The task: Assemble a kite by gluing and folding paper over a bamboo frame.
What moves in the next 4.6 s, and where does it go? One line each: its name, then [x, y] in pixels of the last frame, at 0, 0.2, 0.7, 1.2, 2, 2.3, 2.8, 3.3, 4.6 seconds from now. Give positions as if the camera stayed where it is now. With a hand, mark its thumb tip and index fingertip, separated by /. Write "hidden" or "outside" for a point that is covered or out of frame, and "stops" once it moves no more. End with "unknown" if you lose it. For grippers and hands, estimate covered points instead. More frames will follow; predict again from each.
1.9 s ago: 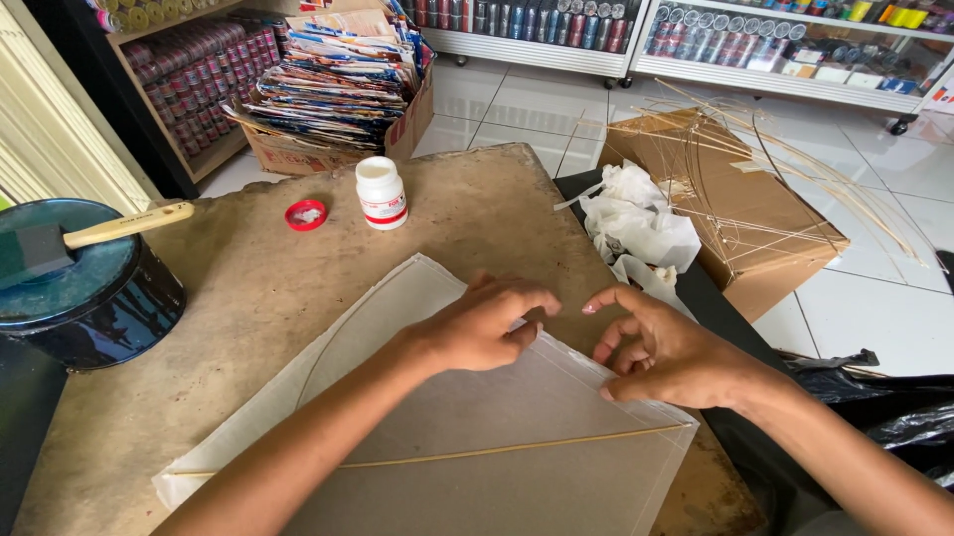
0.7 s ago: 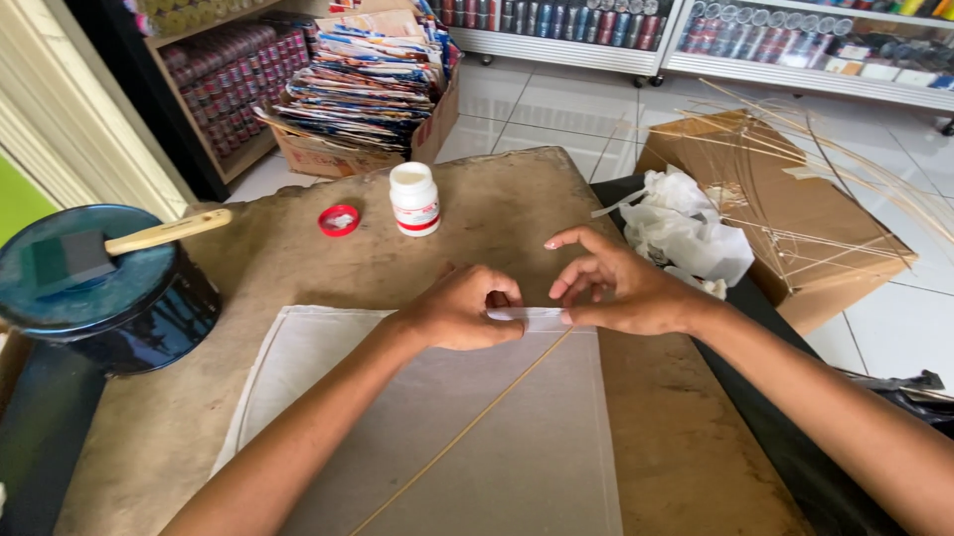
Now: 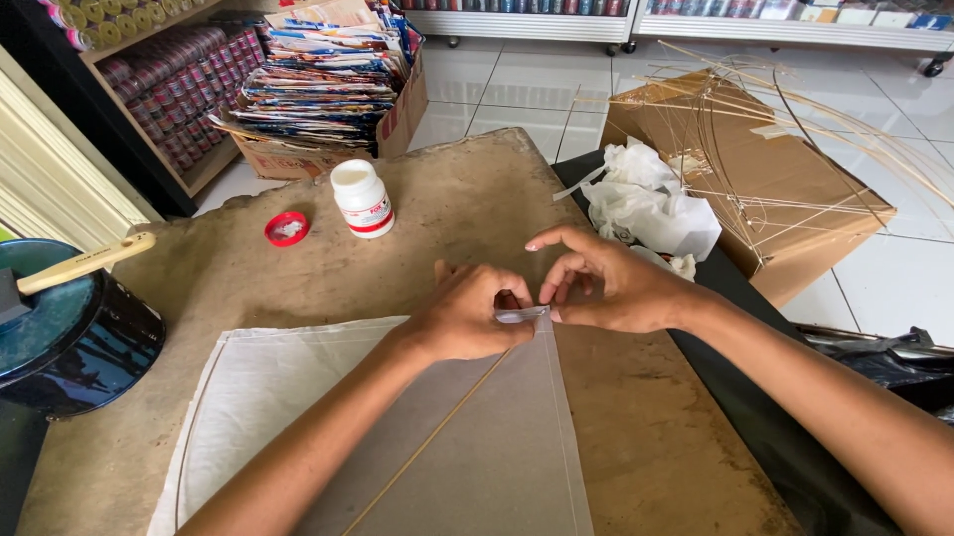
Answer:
white paper kite with bamboo frame: [395, 459] [396, 459] [394, 464] [393, 465] [399, 456] [411, 434] [407, 433] [405, 439] [401, 448]
left hand: [547, 330]/[527, 316] [546, 327]/[527, 317] [530, 320]/[522, 316] [522, 321]/[518, 312] [516, 315]/[514, 314] [521, 320]/[516, 319] [519, 315]/[516, 322] [524, 309]/[521, 312] [540, 312]/[522, 316]
right hand: [559, 322]/[528, 253] [551, 324]/[521, 255] [547, 317]/[515, 254] [546, 317]/[514, 252] [549, 314]/[517, 253] [554, 319]/[521, 259] [553, 314]/[520, 259] [554, 308]/[521, 248] [548, 313]/[522, 234]

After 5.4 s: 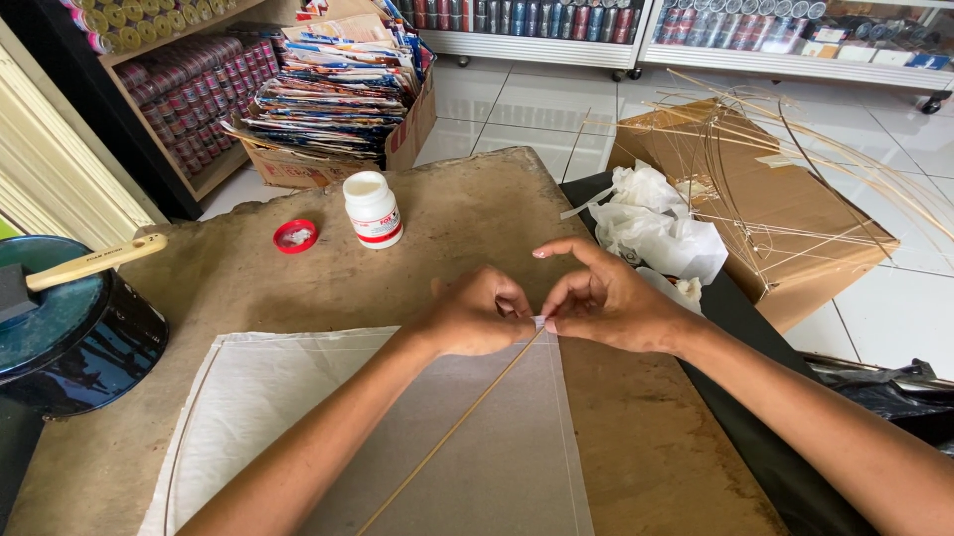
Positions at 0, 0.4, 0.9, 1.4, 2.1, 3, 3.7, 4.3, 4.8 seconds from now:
left hand: [538, 327]/[528, 332] [540, 333]/[528, 333] [525, 334]/[529, 332] [523, 337]/[525, 336] [531, 348]/[527, 332] [529, 348]/[516, 352] stops
right hand: [552, 334]/[531, 255] [554, 336]/[533, 262] [555, 335]/[529, 266] [558, 337]/[523, 274] [558, 336]/[520, 275] [569, 338]/[519, 275] [571, 340]/[517, 275] [579, 336]/[533, 254] [579, 338]/[528, 260]

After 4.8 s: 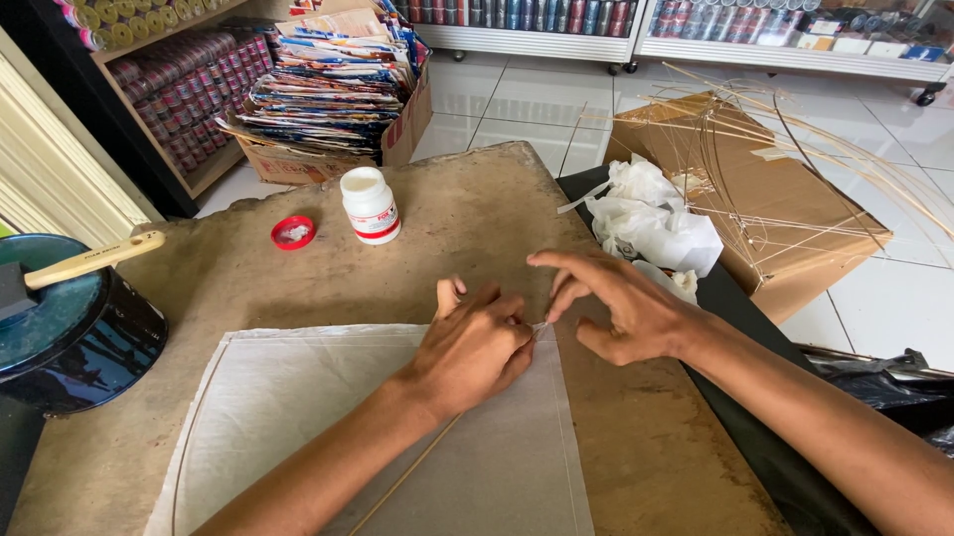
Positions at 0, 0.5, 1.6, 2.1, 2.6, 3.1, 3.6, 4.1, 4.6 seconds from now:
white paper kite with bamboo frame: [396, 460] [397, 462] [402, 471] [410, 469] [412, 472] [412, 470] [412, 471] [414, 472] [420, 467]
left hand: [528, 344]/[515, 351] [527, 344]/[516, 351] [472, 340]/[478, 335] [477, 343]/[479, 338] [464, 342]/[469, 337] [465, 344]/[465, 344] [465, 341]/[462, 342] [464, 337]/[458, 347] [465, 340]/[461, 338]
right hand: [579, 333]/[528, 255] [577, 338]/[526, 264] [544, 336]/[521, 272] [514, 345]/[481, 279] [513, 338]/[484, 278] [511, 337]/[480, 285] [524, 338]/[485, 287] [521, 332]/[483, 290] [526, 330]/[499, 288]

